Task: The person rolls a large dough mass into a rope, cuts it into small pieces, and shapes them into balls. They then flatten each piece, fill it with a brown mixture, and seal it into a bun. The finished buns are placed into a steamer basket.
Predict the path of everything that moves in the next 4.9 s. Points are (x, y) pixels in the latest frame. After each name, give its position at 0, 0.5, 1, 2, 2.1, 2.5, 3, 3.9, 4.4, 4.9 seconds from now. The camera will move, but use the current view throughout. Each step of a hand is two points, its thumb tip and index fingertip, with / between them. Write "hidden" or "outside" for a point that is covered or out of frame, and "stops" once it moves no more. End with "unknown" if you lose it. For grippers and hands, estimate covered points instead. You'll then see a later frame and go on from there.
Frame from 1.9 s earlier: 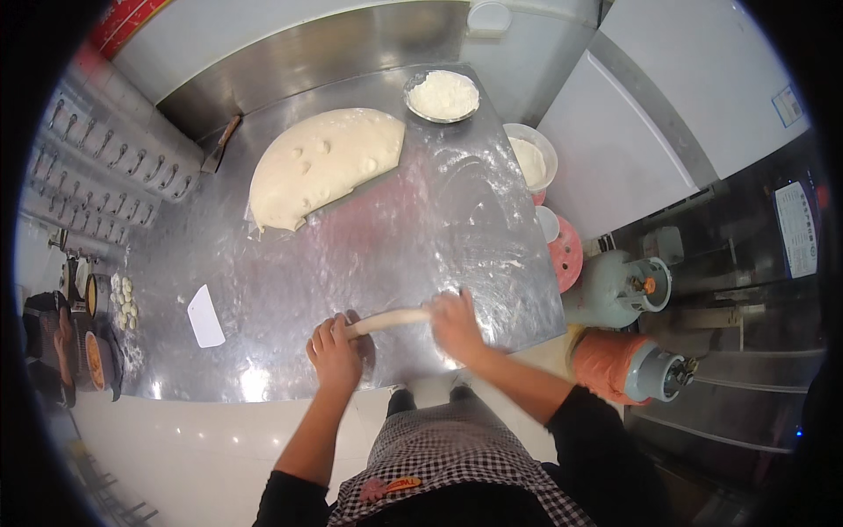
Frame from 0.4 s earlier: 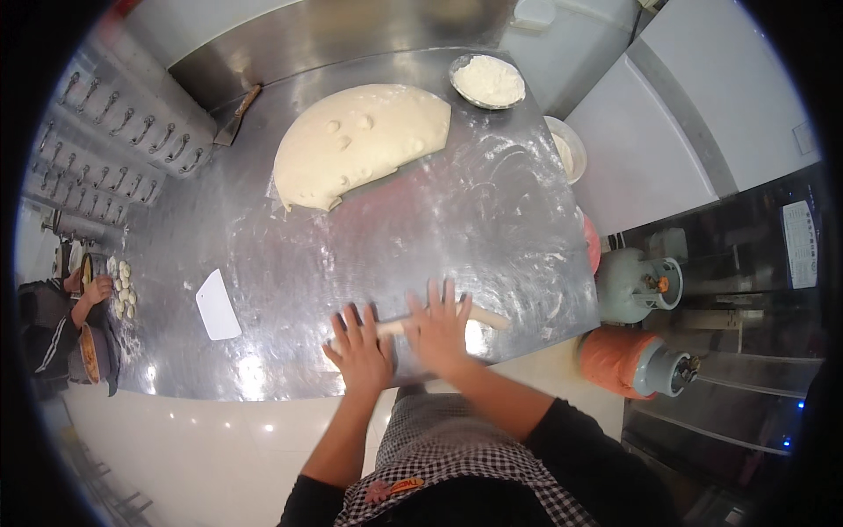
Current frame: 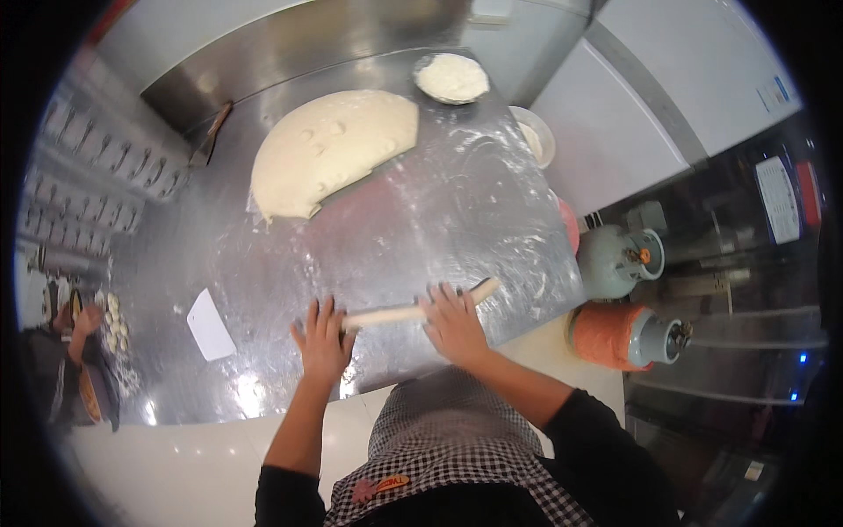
dough rope: (389, 315) (367, 324) (361, 283) (355, 317) (352, 319) (352, 315) (341, 312) (357, 325) (381, 311) (365, 331)
small dough piece: hidden hidden hidden hidden hidden (426, 284) hidden hidden (454, 274) (454, 274)
small dough piece: hidden hidden hidden hidden hidden hidden hidden (435, 278) (419, 242) (419, 242)
left hand: (348, 330)/(338, 309) (287, 360)/(282, 371) (418, 251)/(414, 229) (413, 280)/(407, 254) (412, 288)/(408, 266) (412, 310)/(410, 298) (421, 291)/(418, 254) (379, 325)/(384, 316) (388, 290)/(383, 273) (383, 328)/(382, 327)
right hand: (429, 322)/(426, 293) (396, 258)/(389, 234) (440, 244)/(439, 236) (458, 270)/(461, 258) (436, 282)/(442, 269) (409, 290)/(406, 285) (454, 291)/(452, 281) (423, 267)/(427, 262) (394, 279)/(395, 269) (391, 290)/(392, 284)

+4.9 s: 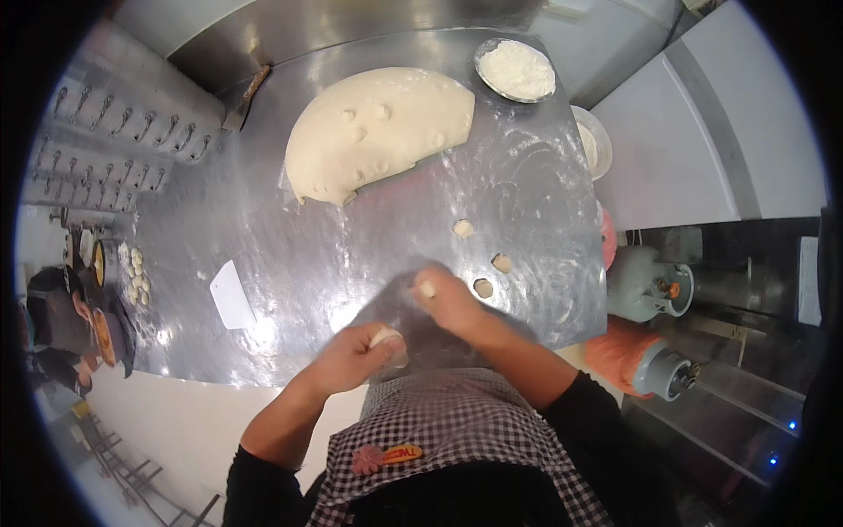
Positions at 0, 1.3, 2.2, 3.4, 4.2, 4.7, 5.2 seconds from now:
dough rope: (385, 339) (358, 367) (383, 325) (327, 323) (346, 315) (372, 323) (347, 349)
small dough piece: hidden hidden (397, 310) (463, 229) stops
small dough piece: hidden hidden hidden (362, 308) (407, 291) (404, 300) (401, 310)
left hand: (403, 340)/(402, 335) (383, 332)/(375, 295) (390, 334)/(388, 320) (364, 318)/(359, 302) (363, 327)/(357, 301) (362, 336)/(365, 319) (357, 352)/(352, 342)
right hand: (418, 295)/(420, 288) (437, 261)/(427, 252) (377, 320)/(384, 314) (357, 314)/(358, 300) (416, 315)/(400, 306) (359, 335)/(362, 315) (338, 343)/(345, 337)

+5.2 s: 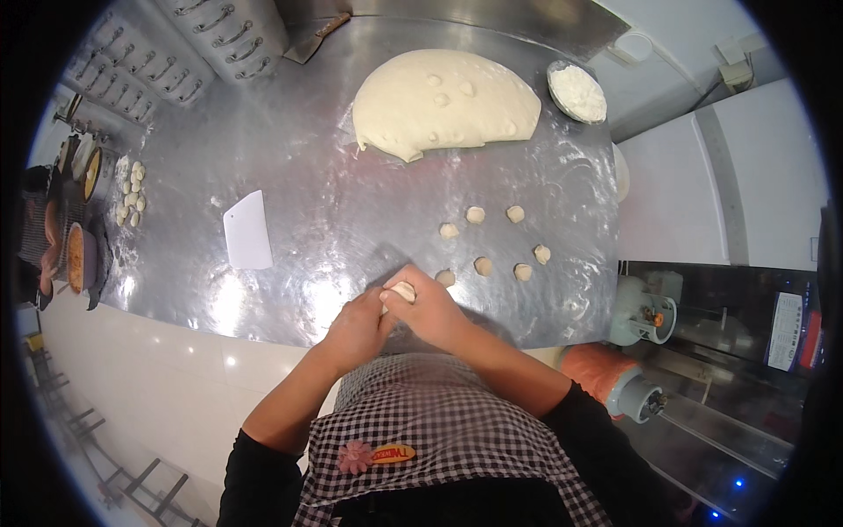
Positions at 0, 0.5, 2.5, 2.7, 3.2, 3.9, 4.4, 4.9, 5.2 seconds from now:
dough rope: (386, 307) (369, 299) (378, 317) (362, 324) (362, 283) (387, 297) hidden hidden hidden
small dough piece: (403, 291) (430, 247) (414, 228) stops
small dough piece: hidden hidden (396, 303) (418, 288) (413, 287) stops
small dough piece: hidden hidden hidden hidden hidden (472, 297) (486, 295) (500, 293) (500, 293)
left hand: (395, 312)/(388, 302) (382, 312)/(383, 280) (388, 325)/(388, 321) (381, 327)/(382, 312) (363, 293)/(360, 276) (392, 304)/(395, 297) (397, 176)/(391, 127) (335, 342)/(314, 321) (279, 285)/(261, 271)
right hand: (384, 296)/(388, 292) (424, 250)/(421, 242) (379, 308)/(382, 301) (399, 297)/(402, 287) (394, 300)/(394, 284) (456, 300)/(458, 292) (519, 245)/(515, 234) (544, 100)/(544, 103) (572, 94)/(573, 98)

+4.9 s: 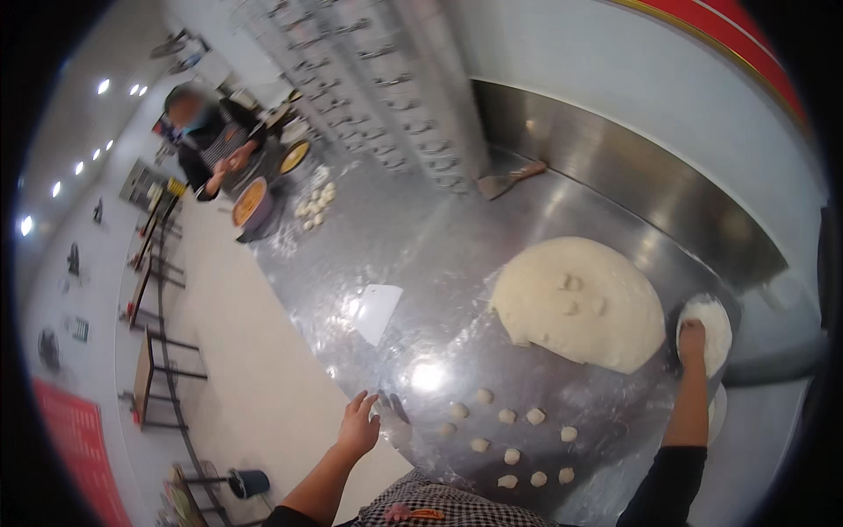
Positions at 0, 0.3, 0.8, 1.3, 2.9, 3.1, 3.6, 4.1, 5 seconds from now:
white plastic dough scraper: (377, 312) (377, 312) (380, 339) (375, 359) (374, 376) (375, 375) (488, 443) (427, 402) (481, 389)
left hand: (377, 419)/(375, 397) (375, 356)/(370, 336) (387, 347)/(380, 295) (382, 357)/(376, 327) (383, 367)/(375, 342) (379, 363)/(375, 344) (468, 421)/(469, 408) (419, 391)/(419, 382) (465, 376)/(464, 375)
right hand: (685, 323)/(684, 325) (704, 334)/(703, 339) (568, 449)/(569, 440) (567, 473)/(577, 468) (603, 474)/(607, 466) (576, 473)/(588, 459) (523, 464)/(550, 449) (592, 465)/(616, 449) (594, 429)/(611, 412)

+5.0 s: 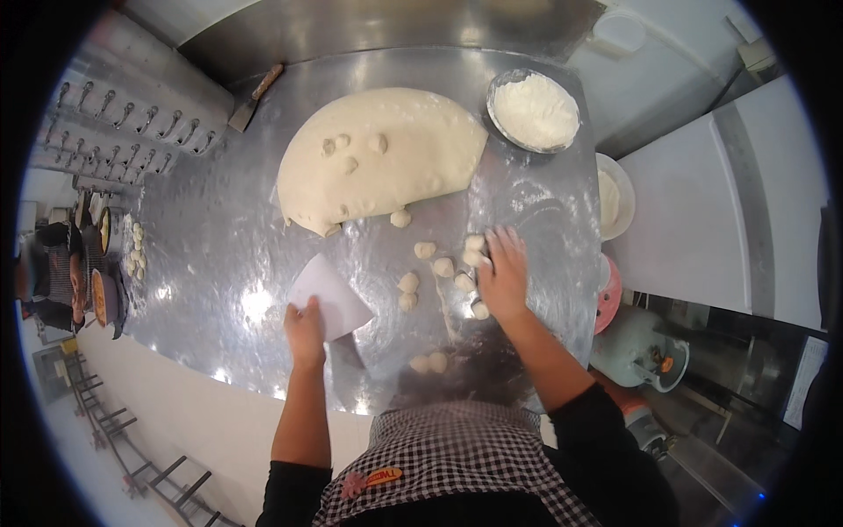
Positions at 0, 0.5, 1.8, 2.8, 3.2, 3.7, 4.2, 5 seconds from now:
white plastic dough scraper: (329, 299) (329, 307) (400, 317) (404, 357) (217, 308) (164, 295) (190, 288) (190, 291)
dough wrapper: hidden hidden hidden hidden hidden hidden (140, 267) (124, 321)
left hand: (318, 297)/(319, 297) (331, 305)/(330, 304) (377, 316)/(375, 308) (426, 374)/(435, 354) (240, 328)/(237, 308) (173, 303)/(179, 295) (138, 266)/(139, 267) (123, 322)/(126, 315)
right hand: (477, 263)/(483, 237) (465, 291)/(469, 256) (424, 298)/(421, 259) (425, 271)/(414, 249) (224, 256)/(219, 236) (192, 291)/(195, 264) (228, 317)/(233, 298) (124, 317)/(128, 315)

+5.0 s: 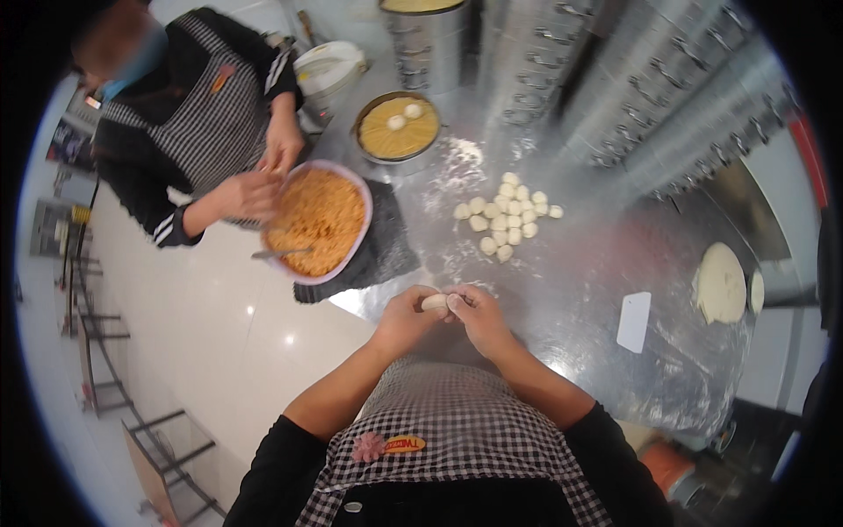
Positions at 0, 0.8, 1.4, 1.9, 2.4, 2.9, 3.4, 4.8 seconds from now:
dough wrapper: (436, 304) (344, 295) (381, 268) (375, 264) (345, 230) (344, 234) (370, 209) (351, 230)
metal fork: hidden (276, 252) (291, 270) (302, 284) (311, 255) (308, 255) hidden (317, 247)
left hand: (445, 309)/(443, 296) (281, 281)/(280, 272) (284, 282)/(287, 270) (297, 293)/(303, 295) (302, 270)/(306, 280) (297, 271)/(300, 273) (304, 272)/(309, 259) (298, 267)/(306, 276)
right hand: (450, 300)/(443, 296) (344, 289)/(336, 289) (379, 267)/(375, 257) (369, 269)/(365, 253) (334, 247)/(346, 218) (347, 231)/(343, 219) (366, 207)/(367, 196) (349, 233)/(341, 216)

